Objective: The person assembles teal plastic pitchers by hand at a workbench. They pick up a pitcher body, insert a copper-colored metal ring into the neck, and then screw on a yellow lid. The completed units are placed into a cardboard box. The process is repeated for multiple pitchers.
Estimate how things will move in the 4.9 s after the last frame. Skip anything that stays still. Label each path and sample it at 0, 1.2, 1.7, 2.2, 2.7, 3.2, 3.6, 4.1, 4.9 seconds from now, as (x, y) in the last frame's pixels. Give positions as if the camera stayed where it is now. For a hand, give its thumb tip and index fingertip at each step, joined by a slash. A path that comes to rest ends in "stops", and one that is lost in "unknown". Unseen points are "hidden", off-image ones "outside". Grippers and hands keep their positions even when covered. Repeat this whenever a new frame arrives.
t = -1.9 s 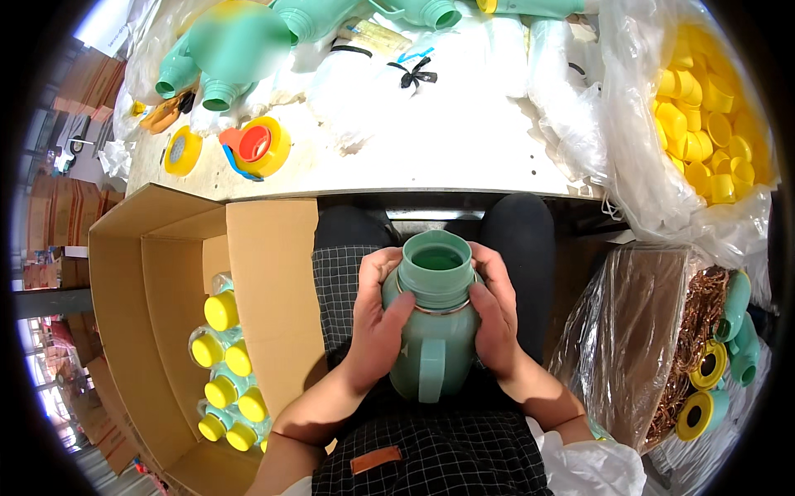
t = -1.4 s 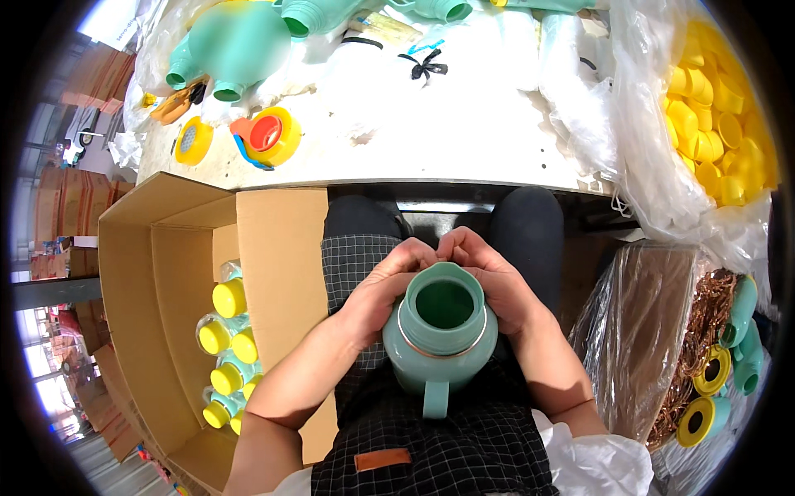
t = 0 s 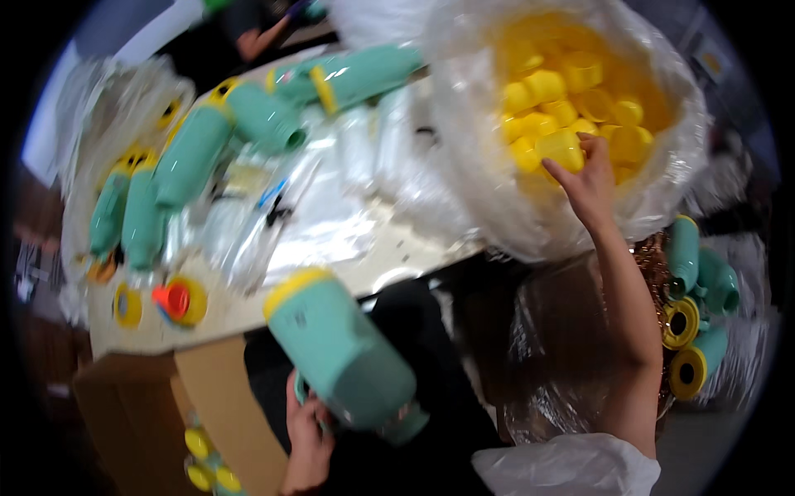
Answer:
teal pitcher with yellow base: (344, 356) (381, 381) (373, 388) (358, 404) (319, 397) (204, 434) (179, 396) (189, 394) (189, 394)
teal pitcher with yellow base: (263, 117) (263, 117) (263, 117) (263, 117) (263, 117) (263, 117) (263, 117) (205, 144) (340, 435)
yellow cup lid: (560, 150) hidden hidden (335, 453) (365, 456) (265, 495) (160, 411) (176, 381) (176, 381)
clear plastic bag: hidden (328, 240) (335, 253) (387, 332) (315, 358) (212, 420) (198, 380) hidden hidden
left hand: (323, 402)/(307, 364) (308, 242)/(308, 248) (327, 292)/(340, 299) (333, 353)/(320, 332) (283, 375)/(268, 365) (231, 484)/(212, 474) (171, 403)/(179, 403) (176, 402)/(170, 403) (269, 382)/(296, 372)
right hand: (554, 171)/(584, 145) (379, 340)/(361, 325) (367, 307)/(360, 289) (433, 345)/(428, 336) (342, 337)/(337, 342) (311, 483)/(285, 438) (306, 455)/(277, 423) (190, 211)/(162, 186) (547, 325)/(547, 322)

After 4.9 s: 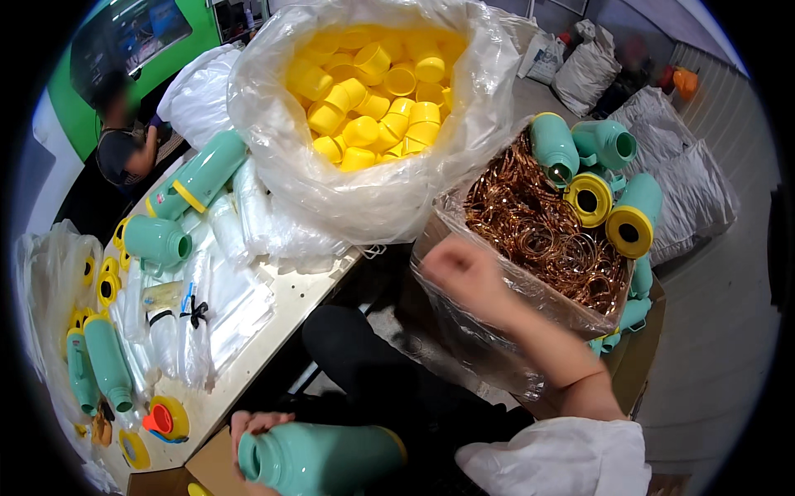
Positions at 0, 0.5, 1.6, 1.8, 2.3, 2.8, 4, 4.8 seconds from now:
teal pitcher with yellow base: (323, 458) (316, 447) (308, 469) (307, 475) (325, 472) (311, 463) (250, 391) (333, 402)
copper ring: hidden hidden (283, 459) (287, 468) (311, 467) (296, 457) (291, 393) hidden
left hand: (240, 434)/(258, 419) (273, 410)/(266, 382) (275, 467)/(249, 448) (286, 479)/(253, 463) (278, 475)/(268, 452) (265, 444)/(262, 432) (272, 431)/(249, 421) (328, 455)/(303, 430)
right hand: (428, 277)/(426, 275) (525, 205)/(518, 195) (296, 446)/(288, 429) (302, 455)/(292, 438) (287, 431)/(280, 432) (275, 424)/(261, 414) (349, 233)/(354, 200) (327, 326)/(319, 295)

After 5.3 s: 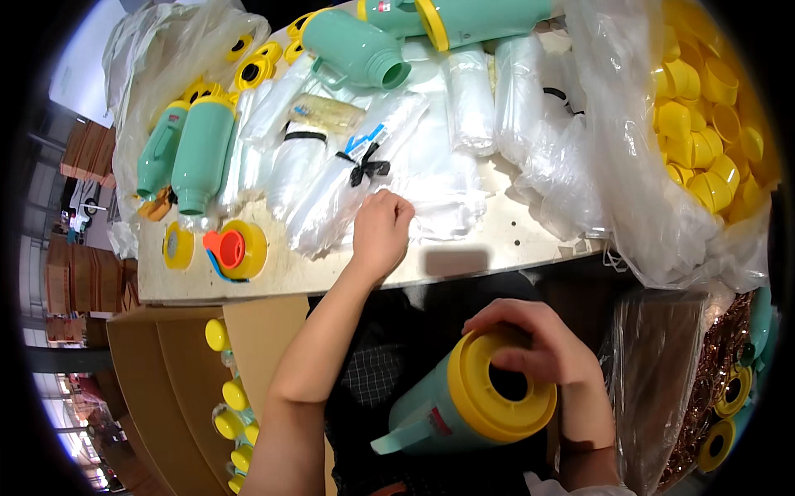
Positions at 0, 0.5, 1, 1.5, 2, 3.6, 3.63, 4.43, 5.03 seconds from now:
teal pitcher with yellow base: (466, 399) (451, 390) (451, 390) (325, 384) (231, 371) (216, 384) stops
teal pitcher with yellow base: (202, 153) (202, 153) (202, 153) (202, 153) (202, 153) (283, 190) (323, 278) (426, 429) (413, 428)
yellow cup lid: hidden hidden (392, 450) (381, 461) (211, 367) (206, 385) stops
clear plastic bag: (429, 198) (442, 238) (460, 268) (339, 353) (239, 366) hidden hidden hidden hidden
left hand: (406, 209)/(404, 211) (427, 265)/(433, 272) (402, 316)/(397, 308) (341, 428)/(320, 416) (243, 383)/(249, 379) (221, 274)/(224, 249) (232, 287)/(242, 256) (375, 389)/(386, 315) (363, 389)/(381, 320)
right hand: (486, 356)/(475, 323) (476, 273)/(477, 261) (543, 316)/(538, 319) (406, 456)/(407, 400) (287, 414)/(260, 373) (352, 264)/(337, 258) (364, 278)/(343, 265) (714, 343)/(715, 346) (710, 354)/(717, 353)

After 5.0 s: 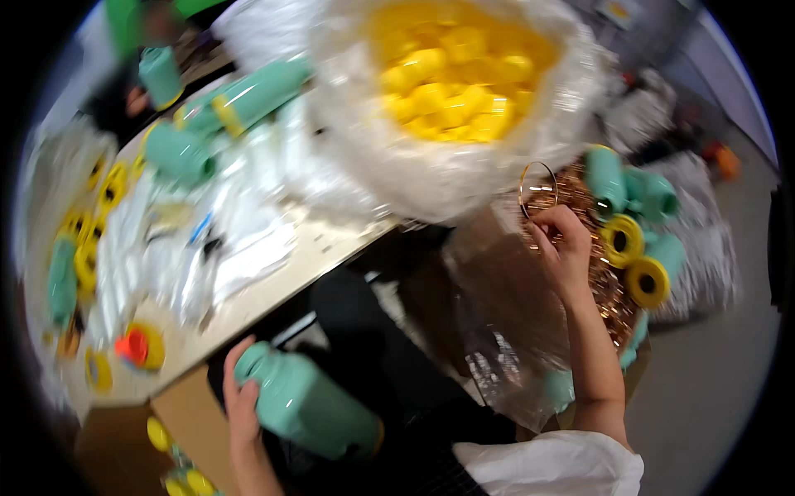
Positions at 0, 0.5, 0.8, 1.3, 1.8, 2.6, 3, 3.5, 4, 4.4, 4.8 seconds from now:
teal pitcher with yellow base: (308, 403) (283, 422) (291, 419) (296, 418) (302, 412) (318, 433) (311, 406) (274, 325) (284, 340) (250, 325) (298, 373)
yellow cup lid: hidden hidden hidden hidden hidden hidden hidden hidden hidden (389, 282) (340, 444)
copper ring: (538, 191) (268, 389) (287, 402) (289, 407) (295, 403) (311, 432) (294, 396) (321, 371) (339, 355) (303, 338) hidden
left hand: (253, 381)/(252, 340) (252, 395)/(235, 352) (278, 405)/(251, 381) (276, 422)/(255, 396) (278, 415)/(260, 387) (279, 433)/(275, 399) (237, 385)/(236, 369) (263, 384)/(272, 363) (299, 383)/(280, 362) (265, 371)/(244, 350) (273, 423)/(256, 391)
right hand: (530, 230)/(535, 224) (303, 392)/(289, 390) (305, 403)/(299, 391) (307, 382)/(287, 366) (309, 402)/(288, 355) (306, 390)/(286, 383) (294, 404)/(268, 343) (313, 366)/(291, 324) (383, 115)/(388, 108) (391, 293)/(390, 219) (363, 360)/(344, 307)

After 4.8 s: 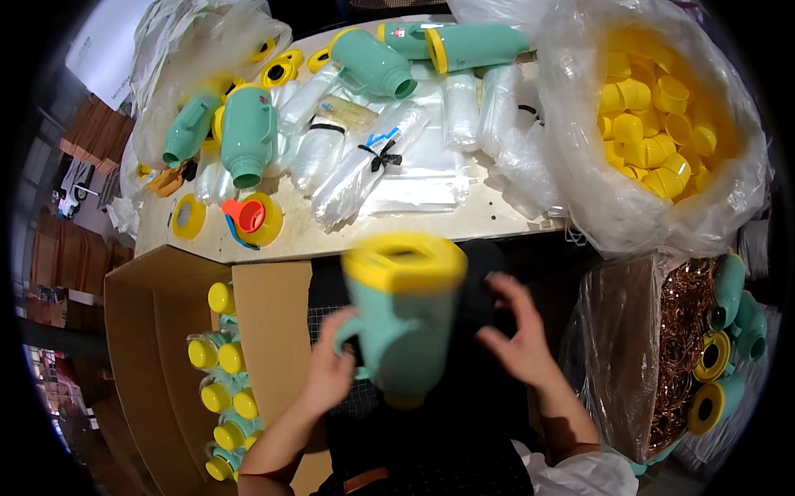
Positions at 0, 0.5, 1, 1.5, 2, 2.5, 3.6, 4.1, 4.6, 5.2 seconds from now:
teal pitcher with yellow base: (404, 316) (448, 345) (443, 330) (443, 330) (387, 320) (200, 421) stops
yellow cup lid: (404, 399) (399, 397) (393, 394) (387, 392) (397, 404) (167, 416) (206, 360) (206, 360) (210, 416) (193, 409)
clear plastic bag: hidden (420, 181) (436, 180) (460, 213) (372, 305) (203, 420) hidden hidden hidden hidden
left hand: (355, 351)/(360, 314) (412, 203)/(410, 204) (410, 208)/(417, 220) (413, 253)/(410, 248) (360, 385)/(339, 363) (208, 436)/(219, 436) (235, 364)/(230, 351) (223, 355)/(226, 352) (196, 420)/(193, 422) (332, 249)/(303, 200)
right hand: (484, 336)/(493, 279) (475, 316)/(462, 268) (449, 233)/(452, 219) (530, 230)/(531, 233) (422, 403)/(419, 369) (288, 433)/(251, 402) (433, 212)/(429, 192) (423, 239)/(421, 219) (420, 250)/(415, 233) (385, 179)/(365, 165)

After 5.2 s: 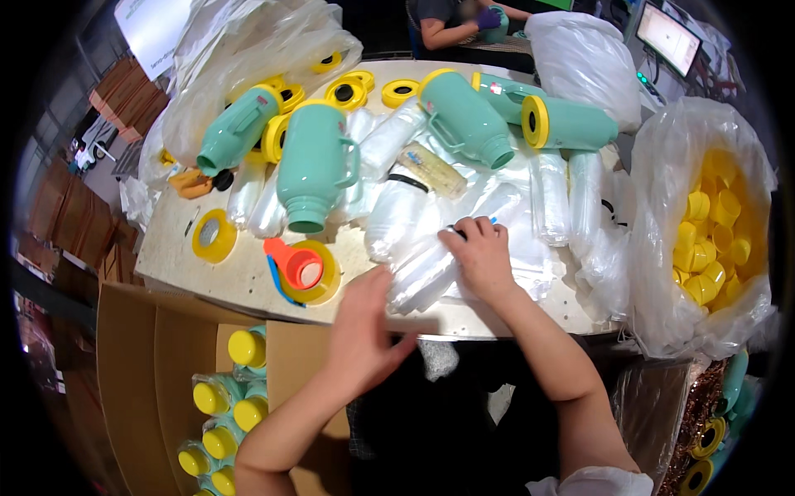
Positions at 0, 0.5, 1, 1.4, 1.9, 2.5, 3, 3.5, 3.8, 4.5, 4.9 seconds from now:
teal pitcher with yellow base: (465, 117) (465, 117) (465, 117) (465, 117) (465, 117) (476, 106) (385, 141) stops
teal pitcher with yellow base: (504, 97) (504, 97) (504, 97) (504, 97) (504, 97) (498, 80) (553, 129) (432, 440) (452, 445) (472, 463) (469, 458)
roll of plastic bags tied with a black bow: (447, 252) (411, 236) (396, 131) (428, 180) (437, 189) stops
small yellowish packet: (432, 170) (432, 170) (454, 135) (424, 114) (437, 141) (437, 141) hidden hidden hidden hidden hidden
left hand: (407, 334)/(384, 275) (401, 305)/(370, 241) (399, 182)/(370, 139) (435, 210)/(424, 172) (449, 193)/(426, 153) (446, 91)/(423, 72) (349, 211)/(326, 208) (434, 389)/(434, 349) (464, 403)/(455, 350) (470, 429)/(470, 384) (455, 443)/(449, 403)
right hand: (465, 256)/(448, 236) (462, 176)/(462, 166) (445, 145)/(453, 134) (423, 135)/(423, 117) (490, 129)/(493, 112) (507, 84)/(508, 76) (573, 187)/(572, 160) (647, 434)/(649, 429) (681, 388)/(682, 381) (512, 432)/(512, 429) (506, 434)/(512, 431)

